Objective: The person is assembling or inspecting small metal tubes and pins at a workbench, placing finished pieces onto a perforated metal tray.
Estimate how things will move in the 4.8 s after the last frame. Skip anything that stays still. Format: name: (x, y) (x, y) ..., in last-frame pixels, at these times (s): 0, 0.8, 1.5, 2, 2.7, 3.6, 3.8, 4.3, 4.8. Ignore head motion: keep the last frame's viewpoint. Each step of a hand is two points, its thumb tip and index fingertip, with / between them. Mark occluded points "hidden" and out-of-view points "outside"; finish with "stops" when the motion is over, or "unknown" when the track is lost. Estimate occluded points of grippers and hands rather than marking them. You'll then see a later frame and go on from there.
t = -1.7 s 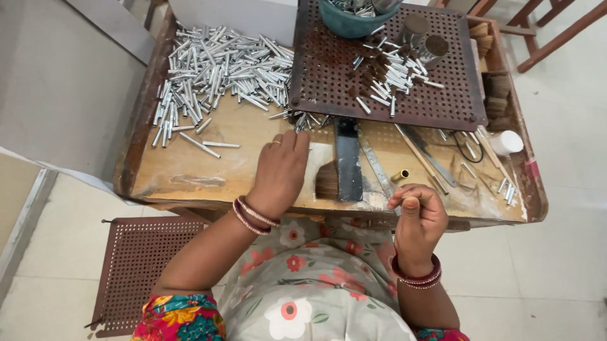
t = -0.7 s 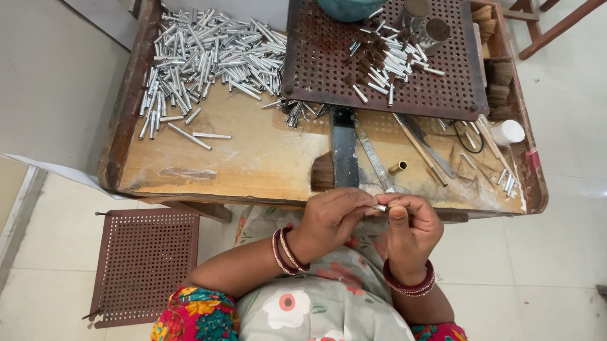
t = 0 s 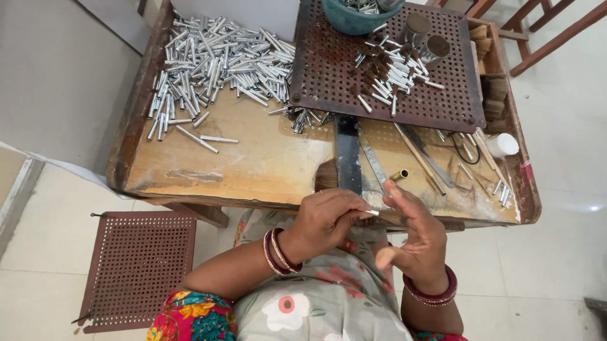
silver metal tube (brush ferrule): (371, 213) (377, 215) (338, 179) (328, 165) (345, 182) (367, 218) (367, 222) (373, 214) (397, 223)
thin wooden poking stick: (419, 158) (419, 158) (415, 140) (385, 202) (374, 201) (426, 156) stops
left hand: (362, 214)/(366, 206) (367, 219)/(371, 208) (342, 185)/(341, 181) (325, 169)/(327, 166) (339, 181)/(338, 179) (357, 204)/(358, 206) (353, 201)/(354, 206) (369, 220)/(370, 219) (383, 231)/(387, 219)
right hand: (379, 251)/(391, 196) (386, 251)/(391, 193) (418, 159)/(425, 155) (402, 214)/(408, 208) (391, 207)/(395, 201) (372, 227)/(375, 218) (371, 229)/(374, 221) (369, 219)/(378, 219) (395, 240)/(403, 231)

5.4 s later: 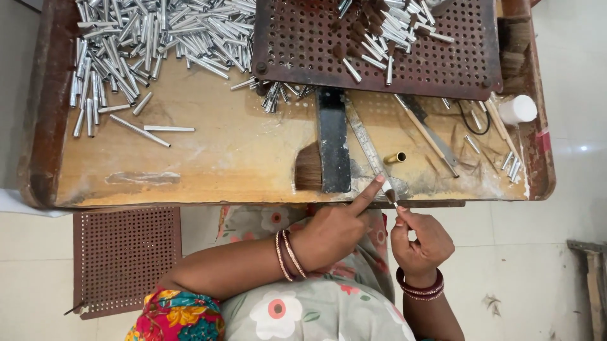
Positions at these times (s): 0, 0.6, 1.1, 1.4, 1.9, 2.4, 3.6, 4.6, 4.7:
silver metal tube (brush ferrule): (396, 206) (372, 206) hidden hidden hidden hidden hidden hidden hidden
small brass cylinder: (395, 158) (395, 158) (395, 158) (395, 158) (395, 158) hidden hidden (405, 155) (407, 159)
small tuft of brown bristles: hidden hidden hidden hidden (307, 178) (331, 168) hidden hidden hidden
left hand: (357, 228)/(356, 225) (367, 217)/(366, 214) (306, 191)/(304, 137) (326, 186)/(305, 119) (298, 181)/(293, 151) (303, 182)/(300, 167) (395, 162)/(417, 106) (317, 152)/(306, 156) (308, 147)/(298, 138)
right hand: (403, 214)/(402, 206) (361, 233)/(367, 214) (380, 107)/(384, 90) (343, 175)/(347, 163) (312, 173)/(315, 169) (333, 170)/(337, 164) (409, 145)/(406, 145) (390, 159)/(402, 152) (398, 160)/(406, 150)

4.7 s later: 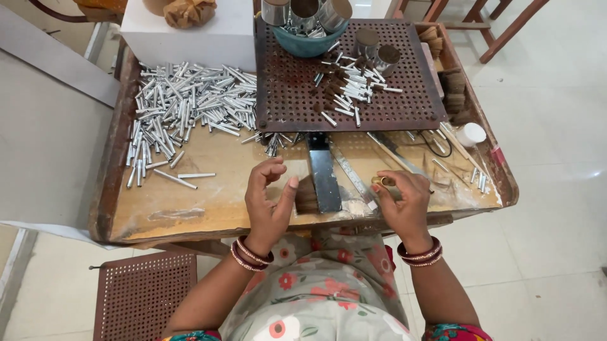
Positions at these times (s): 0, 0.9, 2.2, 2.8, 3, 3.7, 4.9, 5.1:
small brass cylinder: (382, 182) (378, 177) (371, 176) stops
small tuft of brown bristles: hidden (380, 174) hidden hidden hidden hidden (360, 223) (360, 226)
left hand: (294, 177)/(285, 172) (288, 179)/(278, 169) (354, 205)/(354, 206) (210, 124)/(213, 117) (216, 125)/(219, 123) (281, 172)/(298, 160) (339, 223)/(340, 215) (339, 226)/(341, 218)
right hand: (374, 184)/(379, 175) (365, 181)/(380, 178) (363, 217)/(366, 200) (396, 196)/(396, 197) (389, 195)/(393, 194) (384, 203)/(386, 201) (367, 220)/(363, 217) (364, 224)/(364, 220)

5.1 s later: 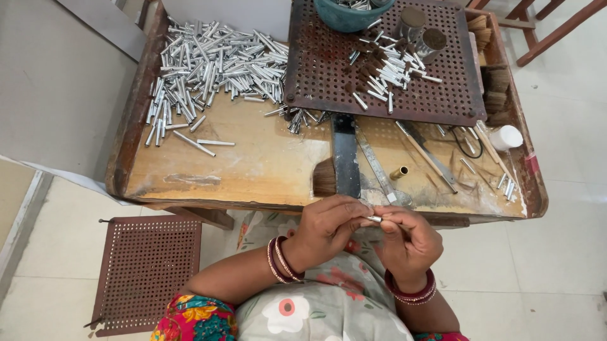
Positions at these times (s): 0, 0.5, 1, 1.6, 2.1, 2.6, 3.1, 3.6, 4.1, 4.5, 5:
thin wooden poking stick: (426, 156) (426, 156) (426, 156) (426, 156) (417, 145) (369, 202) (371, 193) (431, 158) stops
silver metal tube (brush ferrule): (374, 219) (367, 213) (369, 216) (400, 209) (340, 178) (330, 168) (332, 175) (369, 214) (366, 222) (370, 219) (382, 226)
small tuft of brown bristles: (384, 221) (382, 215) (387, 218) (379, 207) hidden hidden hidden (363, 206) (365, 204) (366, 202) (381, 214)
left hand: (363, 218)/(367, 210) (357, 215)/(362, 207) (363, 221)/(363, 210) (323, 181)/(331, 172) (339, 183)/(341, 178) (326, 170)/(331, 168) (333, 180)/(333, 177) (365, 218)/(369, 209) (353, 203)/(356, 207) (360, 217)/(363, 211) (376, 231)/(381, 230)
right hand: (388, 219)/(388, 215) (382, 259)/(392, 196) (385, 267)/(395, 197) (408, 218)/(408, 208) (424, 156)/(430, 149) (388, 217)/(398, 214) (397, 200)/(402, 196) (369, 223)/(374, 210) (369, 228)/(375, 219) (369, 226)/(376, 222) (381, 243)/(393, 234)

